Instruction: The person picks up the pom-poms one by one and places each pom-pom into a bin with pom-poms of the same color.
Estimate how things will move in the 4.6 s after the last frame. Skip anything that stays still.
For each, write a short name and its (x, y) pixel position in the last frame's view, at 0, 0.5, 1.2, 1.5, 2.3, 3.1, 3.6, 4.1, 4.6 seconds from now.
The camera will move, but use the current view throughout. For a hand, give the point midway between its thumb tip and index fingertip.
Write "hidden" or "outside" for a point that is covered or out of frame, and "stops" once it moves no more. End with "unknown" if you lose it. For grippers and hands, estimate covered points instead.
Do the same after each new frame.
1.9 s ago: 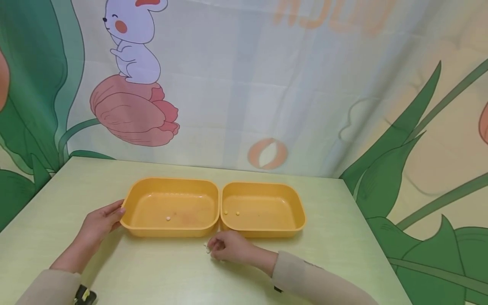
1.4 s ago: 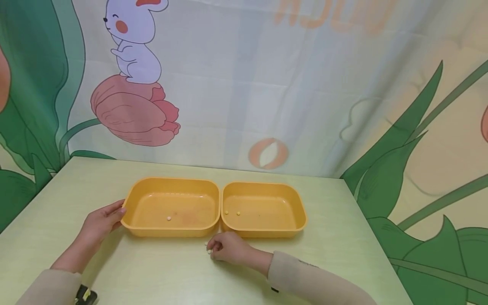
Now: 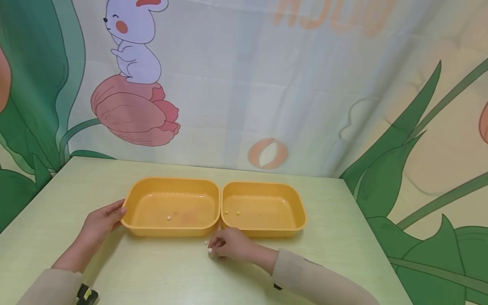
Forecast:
white pom-pom: (210, 250) (214, 239) (212, 208) (202, 198) (181, 186) (172, 188) (173, 193) (177, 201) (174, 204)
right hand: (214, 245) (217, 234) (215, 206) (207, 196) (188, 184) (179, 185) (179, 191) (185, 198) (183, 198)

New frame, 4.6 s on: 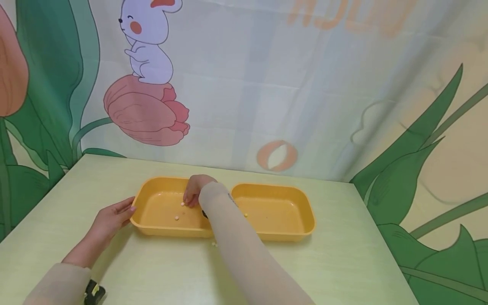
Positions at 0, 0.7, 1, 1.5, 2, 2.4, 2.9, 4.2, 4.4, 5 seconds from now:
right hand: (191, 199) (190, 193) (187, 189) (188, 183) (197, 192) (208, 201) (224, 223) (228, 239) stops

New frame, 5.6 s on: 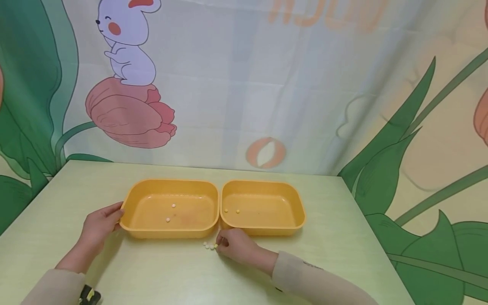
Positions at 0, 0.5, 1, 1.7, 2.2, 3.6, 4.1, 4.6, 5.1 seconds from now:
yellow pom-pom: (216, 246) (218, 248) (217, 248) (214, 249) (224, 232) (253, 192) (250, 201) (251, 211) (250, 212)
right hand: (221, 241) (223, 242) (220, 243) (218, 244) (226, 227) (254, 190) (251, 198) (252, 208) (250, 209)

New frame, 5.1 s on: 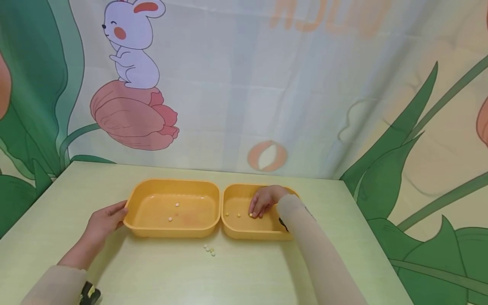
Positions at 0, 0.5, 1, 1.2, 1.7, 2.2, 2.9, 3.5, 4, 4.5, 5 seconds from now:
right hand: (251, 211) (251, 211) (252, 210) (252, 209) (252, 202) (250, 205) (232, 231) (220, 246) (217, 248) stops

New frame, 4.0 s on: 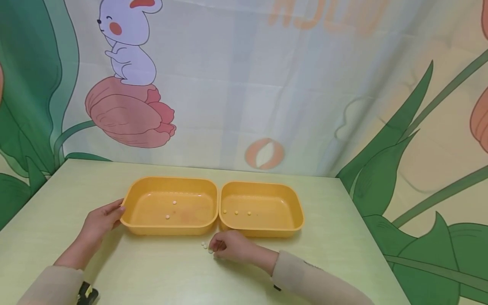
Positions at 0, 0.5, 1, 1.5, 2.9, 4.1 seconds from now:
white pom-pom: (210, 251) (212, 252) (214, 253) (215, 254) (196, 195) (172, 190)
right hand: (215, 246) (214, 246) (216, 247) (219, 247) (200, 193) (178, 188)

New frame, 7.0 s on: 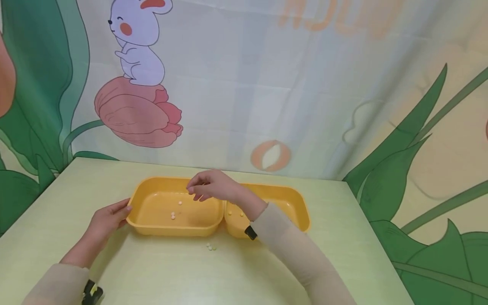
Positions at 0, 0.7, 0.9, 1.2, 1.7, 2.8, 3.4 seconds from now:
yellow pom-pom: (214, 248) (214, 248) (214, 248) (214, 248) (214, 247) (222, 256) (254, 233)
right hand: (193, 188) (215, 229) (218, 237) (219, 242) (219, 240) (223, 247) (255, 228)

